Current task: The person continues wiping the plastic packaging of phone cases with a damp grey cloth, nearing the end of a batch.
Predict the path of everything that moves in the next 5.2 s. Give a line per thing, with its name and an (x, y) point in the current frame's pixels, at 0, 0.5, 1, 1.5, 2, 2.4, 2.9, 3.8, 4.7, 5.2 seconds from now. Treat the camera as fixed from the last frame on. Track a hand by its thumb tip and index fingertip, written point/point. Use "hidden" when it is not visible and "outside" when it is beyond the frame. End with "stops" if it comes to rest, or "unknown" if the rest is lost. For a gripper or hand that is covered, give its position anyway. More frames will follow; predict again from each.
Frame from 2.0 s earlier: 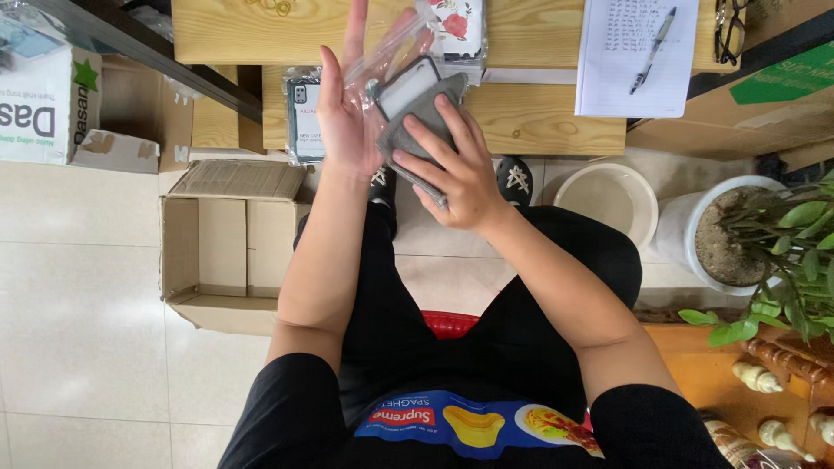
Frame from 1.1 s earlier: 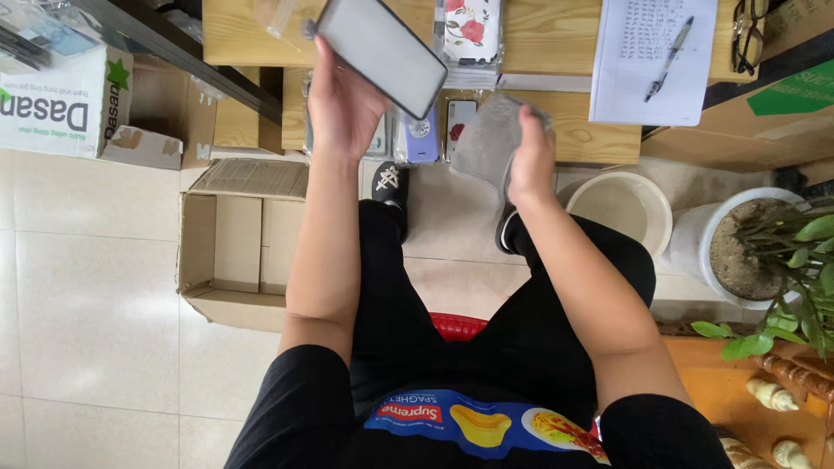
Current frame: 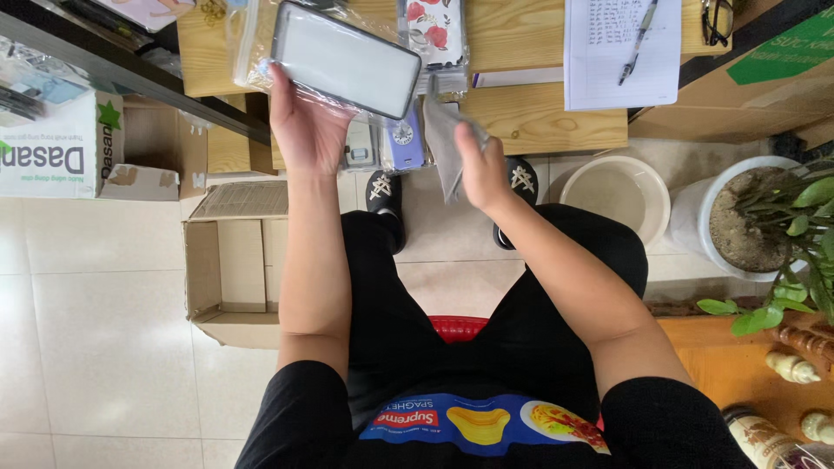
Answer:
grey cleaning cloth: (450, 143) (469, 91) (461, 129) (475, 124) (471, 116) (424, 163) (516, 123) (432, 140) (480, 139) (486, 143)
bagged grey phone case with black rim: (345, 60) (433, 87) (398, 72) (400, 63) (411, 74) (372, 58) (425, 67) (429, 93) (419, 89) (426, 94)
left hand: (275, 73)/(308, 39) (440, 122)/(448, 73) (338, 89)/(341, 37) (407, 90)/(412, 67) (423, 103)/(425, 75) (380, 89)/(374, 64) (419, 93)/(401, 77) (366, 97)/(445, 88) (404, 96)/(404, 75) (413, 99)/(406, 68)
right hand: (463, 133)/(467, 170) (487, 102)/(477, 61) (478, 103)/(479, 111) (468, 115)/(454, 114) (472, 123)/(478, 81) (453, 137)/(440, 142) (482, 112)/(496, 99) (411, 202)/(402, 146) (472, 119)/(483, 137) (473, 137)/(487, 144)

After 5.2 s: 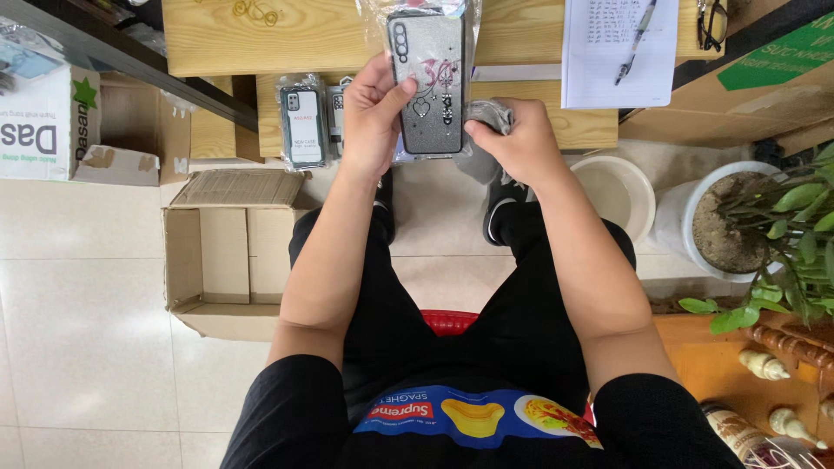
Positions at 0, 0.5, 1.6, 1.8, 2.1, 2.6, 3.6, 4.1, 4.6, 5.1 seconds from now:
grey cleaning cloth: (486, 137) (487, 131) (453, 115) (481, 88) (538, 64) (579, 72) (563, 81) (553, 83) (551, 83) (506, 98)
bagged grey phone case with black rim: (429, 83) (424, 77) (459, 79) (473, 133) (498, 160) (432, 53) (445, 34) stops
left hand: (415, 88)/(410, 55) (416, 86)/(407, 58) (409, 97)/(462, 77) (469, 135)/(485, 90) (483, 199)/(502, 131) (415, 79)/(392, 43) (427, 17)/outside (432, 65)/(423, 0) (436, 65)/(414, 11) (440, 65)/outside
right hand: (472, 130)/(487, 137) (469, 124)/(481, 131) (428, 159)/(427, 99) (475, 124)/(481, 60) (564, 60)/(555, 25) (647, 45)/(613, 21) (625, 53)/(586, 32) (616, 52)/(575, 32) (613, 52)/(572, 33) (540, 54)/(504, 49)

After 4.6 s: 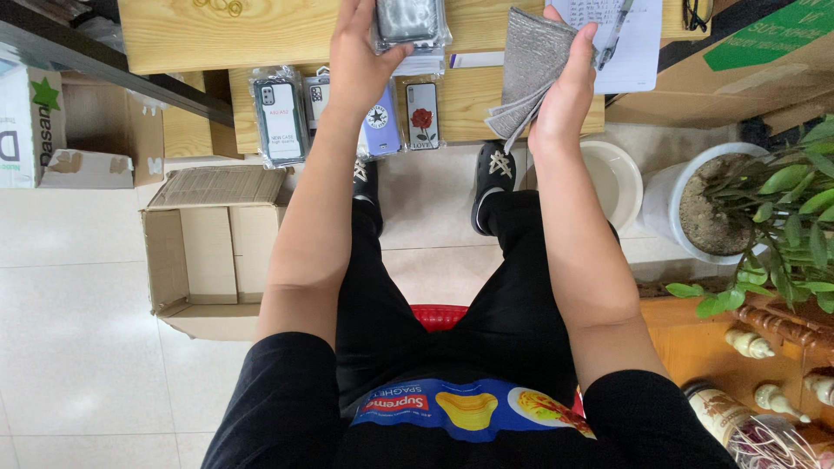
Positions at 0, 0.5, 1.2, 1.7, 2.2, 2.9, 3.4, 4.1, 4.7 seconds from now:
grey cleaning cloth: (532, 70) (486, 87) (461, 79) (462, 77) (478, 75) (481, 80) (452, 97) (494, 76) (443, 83)
left hand: (413, 53)/outside (417, 53)/outside (420, 56)/outside (424, 55)/outside (412, 48)/outside (352, 19)/(342, 12) (363, 32)/(372, 32) (357, 41)/(350, 14) (406, 60)/(401, 75)
right hand: (595, 36)/(553, 16) (519, 40)/(483, 34) (492, 26)/(458, 14) (494, 26)/(457, 10) (521, 24)/(480, 17) (517, 31)/(480, 33) (482, 49)/(450, 60) (519, 51)/(513, 52) (482, 78)/(486, 91)

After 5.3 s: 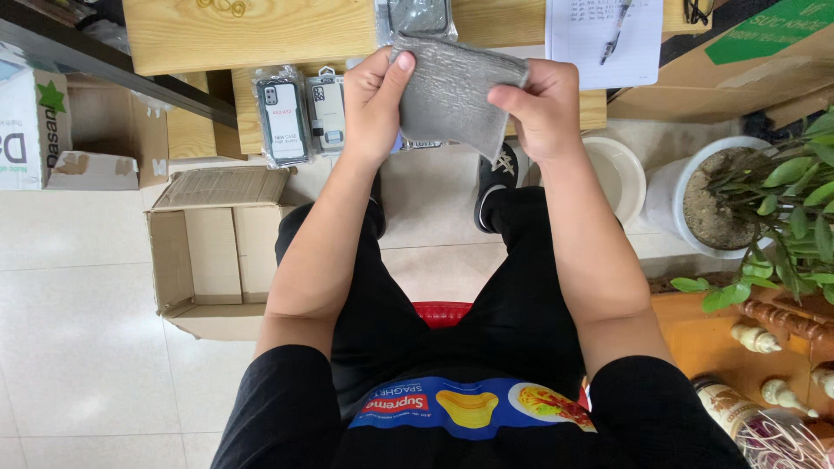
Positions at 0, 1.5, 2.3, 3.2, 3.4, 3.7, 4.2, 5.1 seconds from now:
grey cleaning cloth: (453, 94) (537, 74) (498, 191) (403, 412) (408, 405) (416, 409) (467, 437) (420, 427)
bagged white phone case with red rose and LOVE: (418, 115) (418, 115) (401, 287) outside outside (383, 429) outside (347, 443)
left hand: (406, 61)/(402, 93) (438, 173)/(431, 172) (418, 251)/(412, 220) (394, 359)/(423, 326) (350, 370)/(412, 364) (365, 332)/(380, 289) (424, 410)/(445, 323) (319, 358)/(381, 293)
right hand: (487, 98)/(507, 108) (587, 31)/(565, 39) (525, 169)/(520, 166) (373, 456)/(370, 402) (382, 460)/(370, 397) (402, 465)/(380, 411) outside/(456, 419) outside/(398, 416)

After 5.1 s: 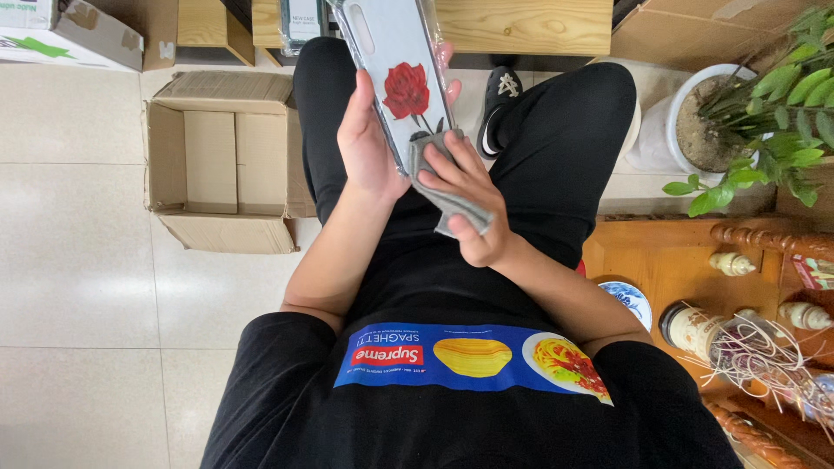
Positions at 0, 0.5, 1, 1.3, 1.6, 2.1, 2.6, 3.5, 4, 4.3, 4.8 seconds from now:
grey cleaning cloth: (446, 180) (440, 170) (490, 110) (534, 88) (443, 191) (487, 126) (498, 147) (519, 99) (431, 167) (456, 139) (510, 62)
bagged white phone case with red rose and LOVE: (403, 78) (422, 87) (470, 159) (460, 143) (400, 68) (451, 105) (418, 89) (479, 162) (420, 85) (447, 89) (465, 154)
left hand: (362, 80)/(420, 43) (379, 91)/(456, 69) (461, 157)/(496, 141) (439, 139)/(455, 95) (368, 73)/(379, 35) (453, 130)/(441, 83) (418, 101)/(391, 57) (448, 177)/(478, 118) (375, 99)/(444, 61) (410, 122)/(458, 93) (464, 195)/(472, 137)
right hand: (456, 225)/(423, 181) (424, 235)/(409, 172) (476, 145)/(490, 71) (593, 83)/(545, 47) (452, 230)/(425, 166) (482, 156)/(483, 86) (526, 176)/(495, 102) (545, 120)/(517, 41) (411, 231)/(391, 170) (430, 191)/(421, 123) (530, 55)/(503, 12)

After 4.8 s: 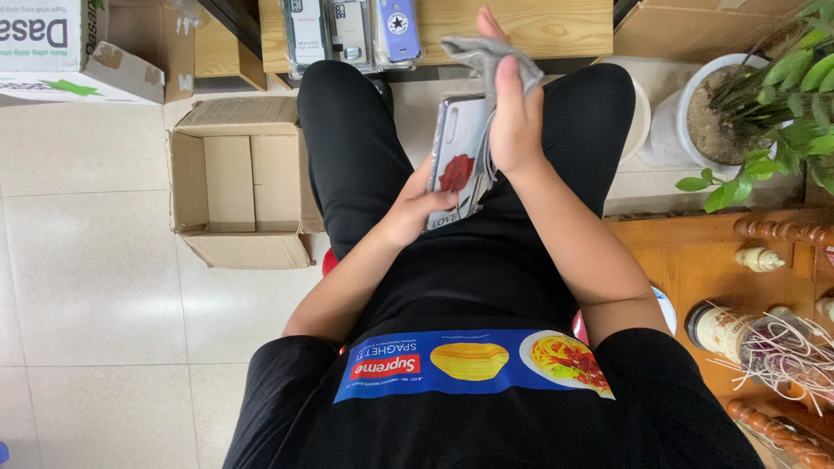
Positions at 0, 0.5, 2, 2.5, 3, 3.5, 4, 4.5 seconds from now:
grey cleaning cloth: (493, 72) (437, 171) (462, 107) (487, 123) (475, 98) (437, 151) (444, 131) (483, 77)
bagged white phone case with red rose and LOVE: (459, 163) (387, 91) (430, 132) (396, 89) (442, 135) (393, 86) (451, 97) (460, 165)
left hand: (460, 203)/(465, 145) (389, 126)/(374, 85) (431, 167)/(438, 125) (397, 122)/(396, 89) (443, 165)/(443, 128) (382, 122)/(386, 85) (405, 145)/(456, 122) (440, 202)/(455, 154)
right hand: (509, 64)/(482, 25) (432, 216)/(430, 147) (457, 127)/(466, 79) (484, 157)/(483, 106) (474, 120)/(482, 67) (414, 216)/(403, 157) (425, 166)/(417, 118) (494, 75)/(477, 42)

